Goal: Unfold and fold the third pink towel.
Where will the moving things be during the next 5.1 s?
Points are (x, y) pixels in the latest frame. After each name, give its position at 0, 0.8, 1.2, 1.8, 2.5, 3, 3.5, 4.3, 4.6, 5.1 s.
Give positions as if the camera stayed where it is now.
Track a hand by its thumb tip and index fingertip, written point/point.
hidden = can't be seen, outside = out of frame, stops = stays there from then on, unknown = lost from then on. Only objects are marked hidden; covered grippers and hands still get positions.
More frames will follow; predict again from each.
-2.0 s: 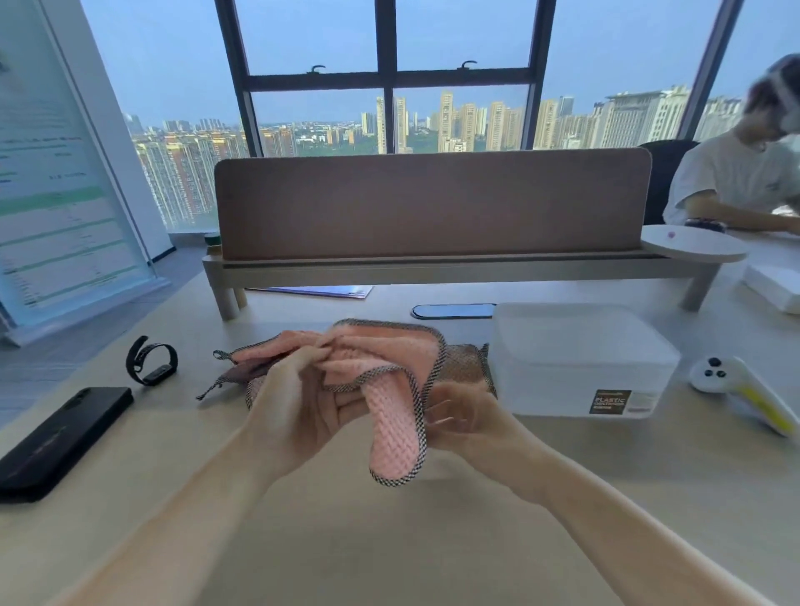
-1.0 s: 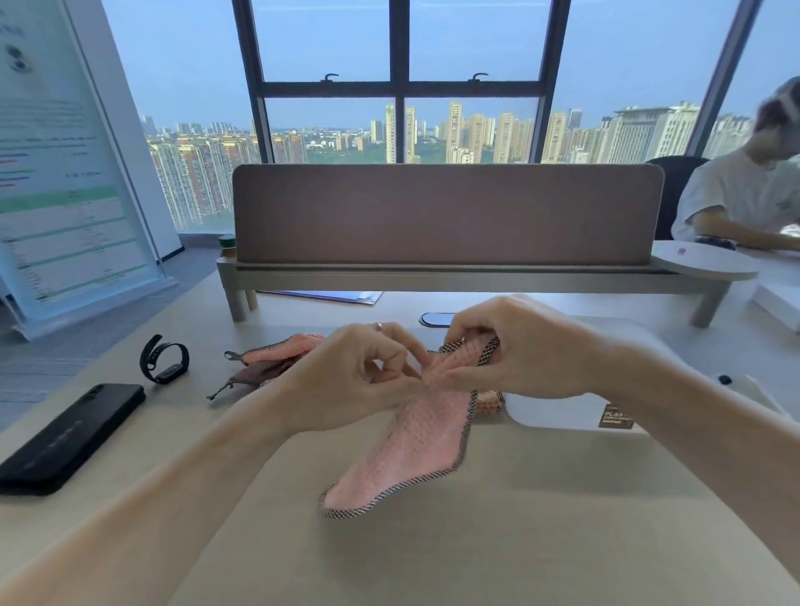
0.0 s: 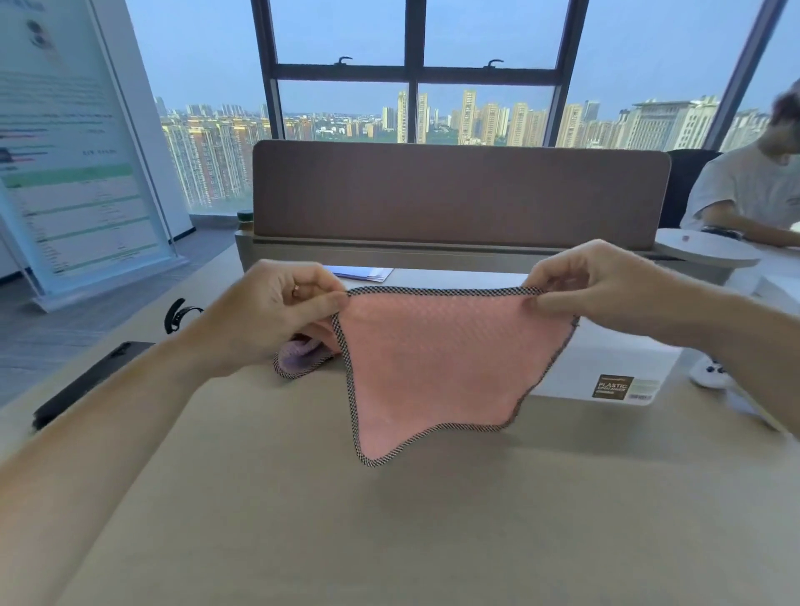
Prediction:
light pink towel with checkered trim: (440, 362) (412, 469) (415, 457) (420, 436) (419, 417) (418, 416) (391, 410) (462, 419) (467, 422) (470, 422)
left hand: (341, 304)/(346, 312) (348, 388)/(342, 379) unknown
right hand: (524, 305)/(521, 314) (470, 394)/(462, 373) unknown

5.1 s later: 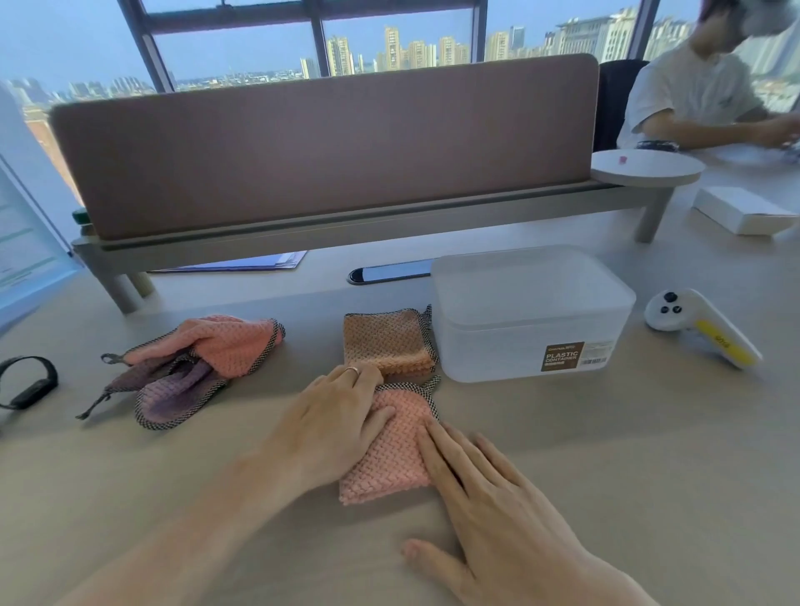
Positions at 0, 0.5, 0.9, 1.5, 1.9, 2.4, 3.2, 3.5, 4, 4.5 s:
light pink towel with checkered trim: (392, 450) (386, 444) (373, 365) (383, 331) stops
coral pink towel with checkered trim: (220, 341) (220, 341) (220, 341) (220, 341) (220, 341) (220, 341) (244, 376) (292, 431) (286, 483) (335, 432)
left hand: (396, 404)/(382, 387) (414, 394)/(387, 403) (386, 318)/(390, 330) (397, 299)/(397, 299) (395, 295)/(387, 281) (311, 298)/(311, 270) (214, 253)/(222, 274) (236, 466)/(236, 444) (285, 337)/(288, 309) (198, 416)/(190, 435)
right hand: (401, 535)/(429, 446) (397, 538)/(424, 453) (395, 385)/(406, 359) (412, 344)/(419, 339) (414, 370)/(420, 359) (403, 386)/(417, 372) (195, 302)/(221, 330) (284, 337)/(273, 317) (260, 449)/(250, 428) (386, 351)/(369, 306)

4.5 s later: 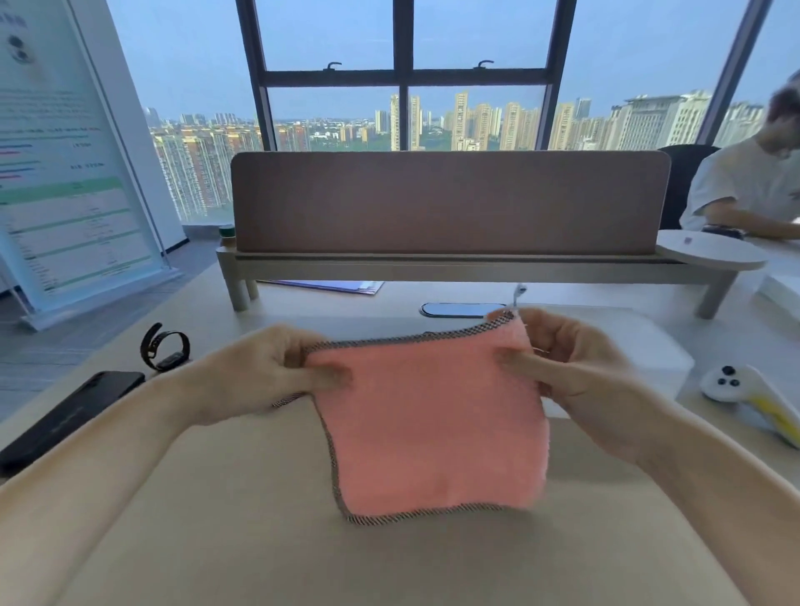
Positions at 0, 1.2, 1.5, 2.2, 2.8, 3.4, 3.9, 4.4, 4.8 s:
coral pink towel with checkered trim: (435, 422) (420, 477) (416, 490) (421, 452) (419, 454) (416, 451) (412, 453) (384, 454) (382, 445)

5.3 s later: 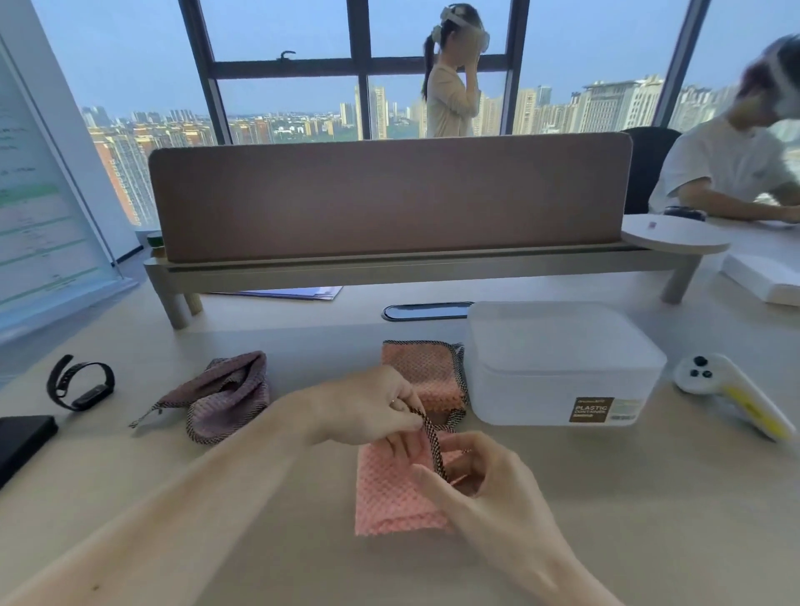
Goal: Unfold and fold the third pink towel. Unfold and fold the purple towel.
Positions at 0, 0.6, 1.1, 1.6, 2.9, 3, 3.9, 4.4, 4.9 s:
coral pink towel with checkered trim: (394, 485) (426, 476) (453, 474) (414, 484) (433, 343) (432, 349) (417, 353) (383, 385) (383, 385)
purple towel: (222, 396) (222, 396) (222, 396) (222, 396) (222, 396) (222, 396) (222, 396) (221, 396) (322, 393)
left hand: (417, 424)/(416, 438) (428, 420)/(421, 426) (457, 480)/(452, 429) (411, 458)/(388, 439) (424, 356)/(434, 334) (418, 364)/(430, 339) (456, 379)/(446, 347) (198, 386)/(191, 390) (299, 376)/(315, 326)
right hand: (412, 474)/(434, 449) (463, 467)/(468, 488) (465, 484)/(481, 460) (420, 504)/(438, 422) (436, 387)/(464, 340) (425, 421)/(445, 363) (430, 454)/(420, 451) (398, 458)/(388, 463) (279, 347)/(277, 307)

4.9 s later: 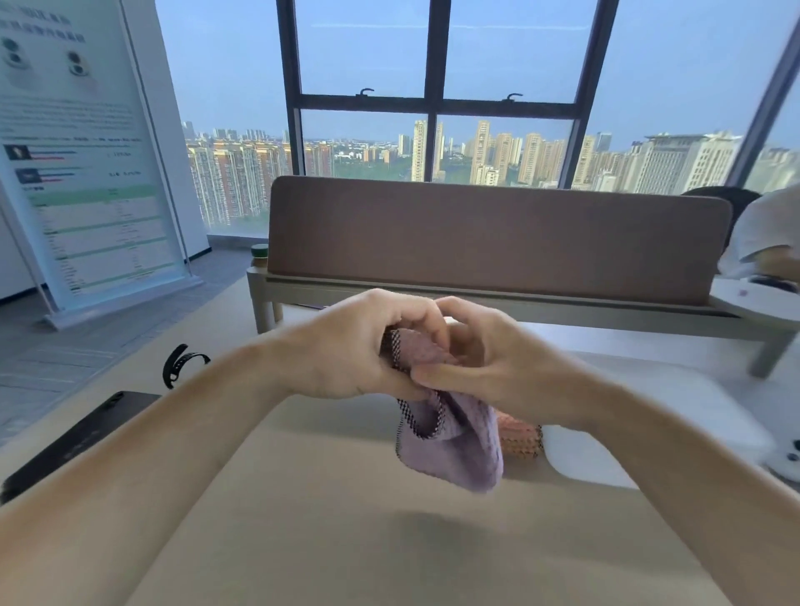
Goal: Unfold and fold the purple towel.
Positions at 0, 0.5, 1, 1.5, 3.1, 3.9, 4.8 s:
purple towel: (448, 419) (484, 433) (491, 533) (492, 602) outside (442, 532) (450, 523)
left hand: (423, 399)/(443, 356) (461, 409)/(446, 408) (472, 506)/(446, 497) (350, 435)/(357, 429) outside (374, 472)/(373, 478) (384, 465)/(377, 467)
right hand: (414, 370)/(408, 333) (518, 361)/(509, 372) (554, 384)/(580, 390) (639, 470)/(608, 433) outside (507, 493)/(511, 485) (533, 488)/(521, 460)

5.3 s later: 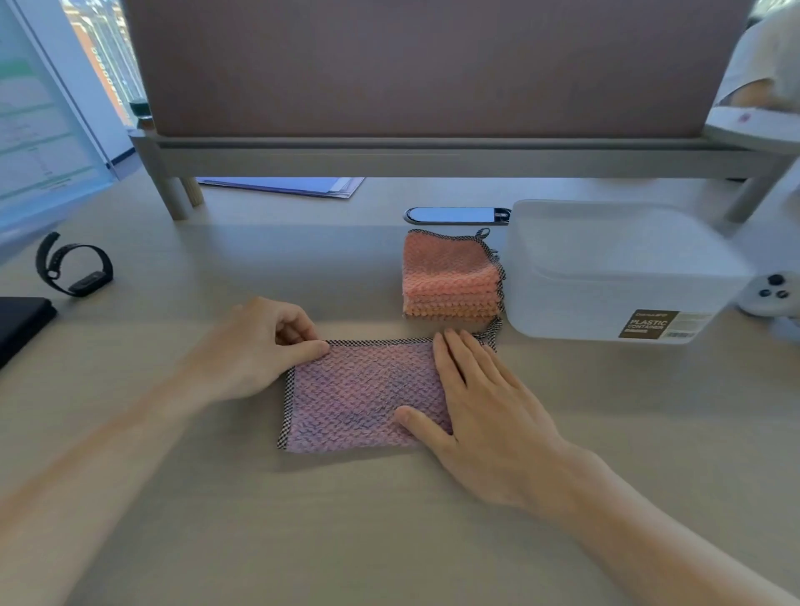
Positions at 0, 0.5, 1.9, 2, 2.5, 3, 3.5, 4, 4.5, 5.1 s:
purple towel: (381, 394) (363, 392) (441, 391) (443, 393) (473, 388) (442, 385) (454, 377) (445, 342) (433, 216) (441, 254)
left hand: (329, 349)/(314, 350) (342, 318)/(284, 355) (471, 329)/(454, 336) (473, 336)/(456, 338) (487, 394)/(480, 329) (392, 346)/(373, 325) (455, 348)/(444, 296) (442, 321)/(465, 272) (434, 215)/(435, 179) (440, 257)/(437, 233)
right hand: (400, 407)/(438, 325) (343, 434)/(375, 341) (487, 394)/(510, 428) (493, 393)/(516, 436) (502, 408)/(521, 415) (456, 397)/(467, 329) (471, 404)/(468, 332) (479, 345)/(497, 293) (470, 214)/(473, 158) (485, 259)/(471, 252)

